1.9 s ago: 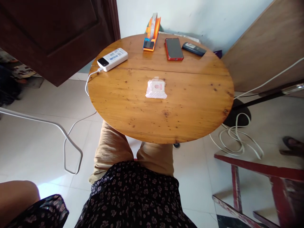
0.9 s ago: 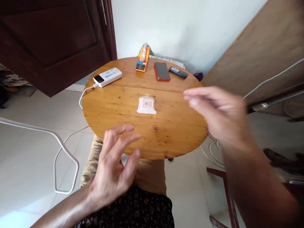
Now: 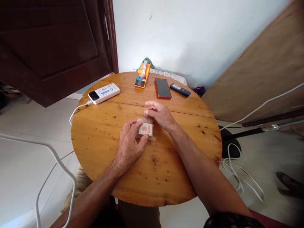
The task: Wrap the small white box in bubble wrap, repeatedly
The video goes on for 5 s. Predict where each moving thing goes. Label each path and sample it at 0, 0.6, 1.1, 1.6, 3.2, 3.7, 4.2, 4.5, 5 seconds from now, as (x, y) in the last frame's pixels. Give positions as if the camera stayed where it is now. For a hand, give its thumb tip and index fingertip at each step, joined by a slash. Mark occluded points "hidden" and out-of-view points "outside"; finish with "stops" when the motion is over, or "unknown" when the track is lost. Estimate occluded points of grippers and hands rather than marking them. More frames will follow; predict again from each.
small white box: (145, 129) (145, 129) (144, 129) (145, 129) (145, 131) (146, 136) (146, 136) (147, 137) (150, 138)
left hand: (144, 135)/(143, 124) (145, 133)/(143, 123) (145, 132)/(144, 122) (145, 133)/(144, 124) (144, 132)/(137, 121) (152, 140)/(137, 118) (146, 138)/(143, 128) (146, 139)/(143, 130) (148, 135)/(145, 135)
right hand: (145, 112)/(144, 105) (149, 120)/(142, 118) (150, 126)/(142, 125) (158, 119)/(149, 111) (149, 117)/(147, 121) (162, 102)/(160, 106) (161, 106)/(162, 101) (153, 120)/(153, 107) (160, 105)/(161, 99)

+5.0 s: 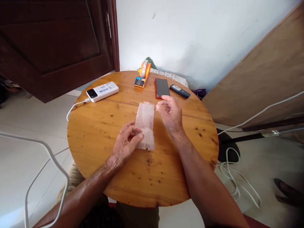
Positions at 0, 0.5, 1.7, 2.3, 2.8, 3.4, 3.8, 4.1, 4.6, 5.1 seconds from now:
small white box: (144, 137) (148, 138) (150, 136) (150, 136) (150, 136) (150, 136) (147, 134) (166, 125) (178, 126) (192, 127)
bubble wrap sheet: (145, 126) (147, 127) (146, 127) (146, 122) (145, 123) (149, 136) (145, 138) (146, 138) (141, 132) (141, 132)
left hand: (143, 135)/(141, 134) (144, 137)/(142, 135) (134, 127)/(133, 119) (128, 125)/(125, 120) (135, 132)/(132, 119) (137, 145)/(142, 139) (145, 150)/(137, 120) (146, 157)/(142, 127) (143, 157)/(142, 128) (136, 146)/(139, 129)
right hand: (157, 105)/(159, 99) (150, 121)/(150, 121) (162, 114)/(161, 120) (168, 114)/(166, 118) (168, 113)/(167, 116) (158, 132)/(161, 143) (148, 141)/(143, 130) (167, 130)/(165, 123) (170, 127)/(165, 118) (147, 125)/(147, 119)

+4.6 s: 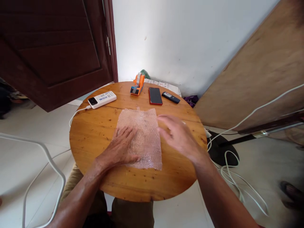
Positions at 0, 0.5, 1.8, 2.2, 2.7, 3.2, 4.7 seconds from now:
small white box: (167, 126) (178, 126) (178, 126) (178, 126) (177, 126) (136, 129) (135, 129)
left hand: (138, 157)/(137, 130) (132, 147)/(134, 131) (140, 155)/(142, 138) (140, 153)/(142, 138) (128, 135)/(132, 125) (122, 132)/(126, 121) (121, 131)/(126, 122)
right hand: (160, 127)/(156, 120) (142, 128)/(142, 123) (149, 124)/(145, 123) (157, 121)/(153, 117) (178, 130)/(179, 122) (142, 134)/(138, 122) (141, 135)/(137, 122)

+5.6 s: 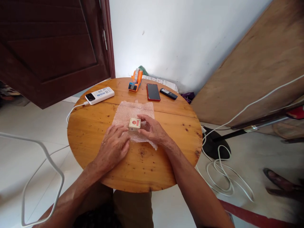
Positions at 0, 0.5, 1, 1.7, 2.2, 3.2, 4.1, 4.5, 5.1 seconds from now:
bubble wrap sheet: (134, 124) (137, 117) (136, 118) (136, 120) (132, 117) (129, 119) (135, 116) (135, 115) (140, 118)
left hand: (126, 140)/(130, 141) (130, 119)/(131, 121) (132, 122)/(129, 119) (133, 122)/(131, 123) (133, 122)/(133, 119) (116, 125)/(113, 122) (133, 123)/(132, 122) (131, 128)/(136, 130) (137, 125)/(139, 123)
right hand: (138, 130)/(136, 116) (143, 127)/(143, 118) (146, 122)/(148, 123) (147, 124)/(151, 127) (141, 124)/(139, 124) (132, 130)/(130, 124) (133, 131)/(132, 123) (143, 128)/(135, 121) (150, 121)/(149, 116)

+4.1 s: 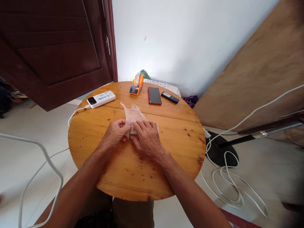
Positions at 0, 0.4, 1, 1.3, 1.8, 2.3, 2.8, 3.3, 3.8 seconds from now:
bubble wrap sheet: (134, 120) (135, 119) (140, 122) (141, 122) (141, 122) (140, 122) (137, 121) stops
left hand: (133, 127)/(132, 126) (131, 133)/(135, 135) (137, 129)/(139, 127) (137, 130)/(140, 126) (136, 131)/(142, 126) (137, 131)/(141, 126) (137, 131)/(143, 128) (128, 128)/(133, 121) (134, 130)/(135, 126)
right hand: (133, 135)/(131, 127) (142, 133)/(135, 125) (150, 125)/(150, 120) (151, 124)/(155, 120) (152, 128)/(152, 117) (147, 124)/(149, 117) (143, 125)/(144, 118) (142, 129)/(141, 117) (143, 129)/(140, 116)

